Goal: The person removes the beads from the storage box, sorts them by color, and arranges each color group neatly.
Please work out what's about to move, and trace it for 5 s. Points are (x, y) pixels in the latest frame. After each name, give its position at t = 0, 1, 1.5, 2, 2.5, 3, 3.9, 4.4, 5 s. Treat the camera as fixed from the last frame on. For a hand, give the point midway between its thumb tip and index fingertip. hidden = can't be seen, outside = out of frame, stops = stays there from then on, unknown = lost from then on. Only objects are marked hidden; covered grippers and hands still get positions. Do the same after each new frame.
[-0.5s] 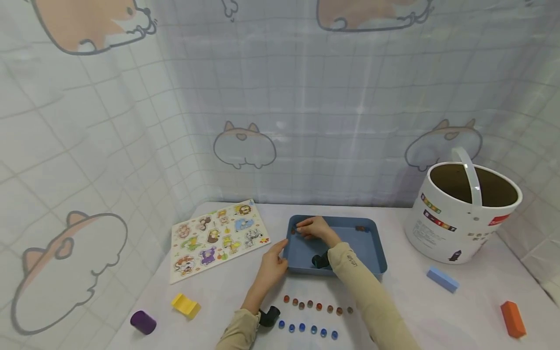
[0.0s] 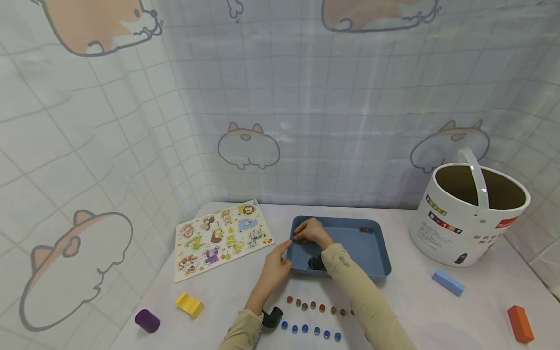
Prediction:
reddish-brown glass bead: hidden hidden hidden hidden (308, 221) (356, 256) (363, 313) stops
right hand: (287, 238) (315, 235) (300, 227) (290, 231) (300, 221) (350, 259) (355, 319) (360, 302) (329, 228)

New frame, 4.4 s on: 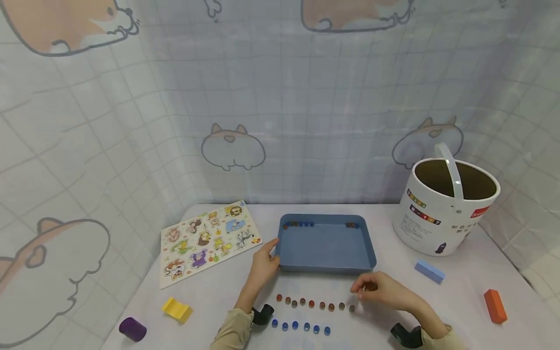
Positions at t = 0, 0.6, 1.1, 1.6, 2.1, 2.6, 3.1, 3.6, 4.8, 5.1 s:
reddish-brown glass bead: (285, 227) (285, 227) (285, 227) (286, 226) (287, 224) (305, 212) (338, 232) (352, 254) (363, 306) (364, 307)
right hand: (348, 296) (317, 225) (289, 224) (278, 227) (278, 224) (298, 212) (332, 232) (346, 255) (357, 313) (356, 311)

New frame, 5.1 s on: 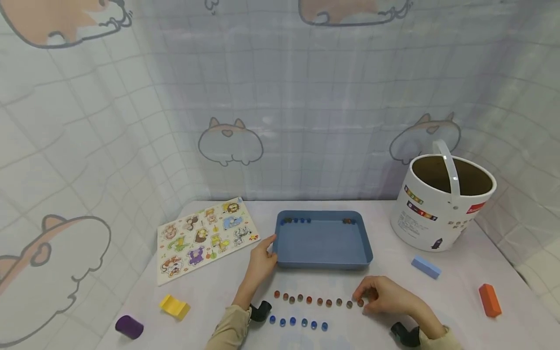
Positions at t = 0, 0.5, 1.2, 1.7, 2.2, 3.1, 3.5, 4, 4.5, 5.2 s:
blue glass bead: (309, 221) (309, 221) (309, 221) (309, 221) (303, 223) (330, 251) (331, 299) (334, 325) stops
right hand: (353, 307) (343, 247) (305, 214) (303, 221) (296, 226) (322, 253) (324, 301) (327, 331) (333, 276) (291, 217)

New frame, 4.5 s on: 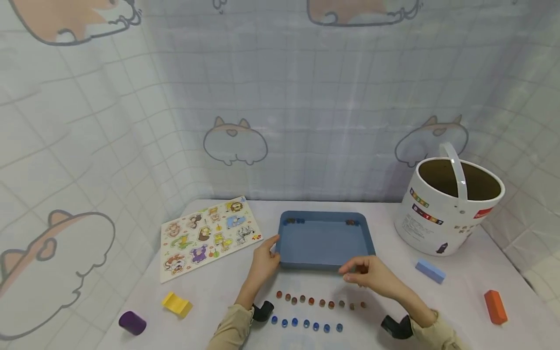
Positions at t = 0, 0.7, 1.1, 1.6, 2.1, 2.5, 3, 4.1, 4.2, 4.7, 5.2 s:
blue glass bead: hidden hidden hidden hidden (289, 226) (312, 212) (339, 230) (357, 279) (359, 286) (352, 326) (351, 331)
right hand: (336, 278) (295, 217) (283, 220) (279, 224) (279, 225) (304, 212) (335, 231) (352, 281) (354, 289) (346, 331) (342, 323)

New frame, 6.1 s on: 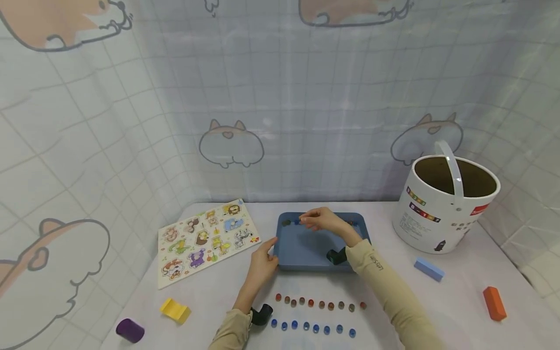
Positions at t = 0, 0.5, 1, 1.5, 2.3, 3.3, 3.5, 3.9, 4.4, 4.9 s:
reddish-brown glass bead: hidden hidden hidden (292, 219) (354, 228) (374, 301) (374, 306) stops
right hand: (294, 221) (282, 224) (275, 225) (283, 220) (346, 227) (368, 306) (367, 311) (368, 295) (357, 228) (329, 218)

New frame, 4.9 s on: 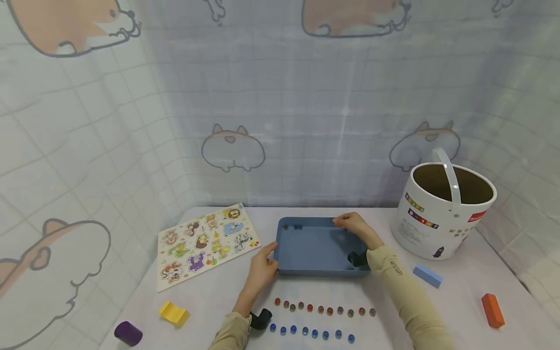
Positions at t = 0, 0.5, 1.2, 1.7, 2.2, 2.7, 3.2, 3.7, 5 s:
reddish-brown glass bead: (286, 227) (286, 227) (285, 234) (284, 238) (292, 229) (341, 225) (380, 272) (386, 305) (383, 314)
reddish-brown glass bead: (338, 226) (330, 225) hidden hidden hidden (294, 226) stops
right hand: (328, 222) (321, 220) (280, 232) (275, 239) (283, 230) (334, 227) (375, 276) (382, 310) (334, 228)

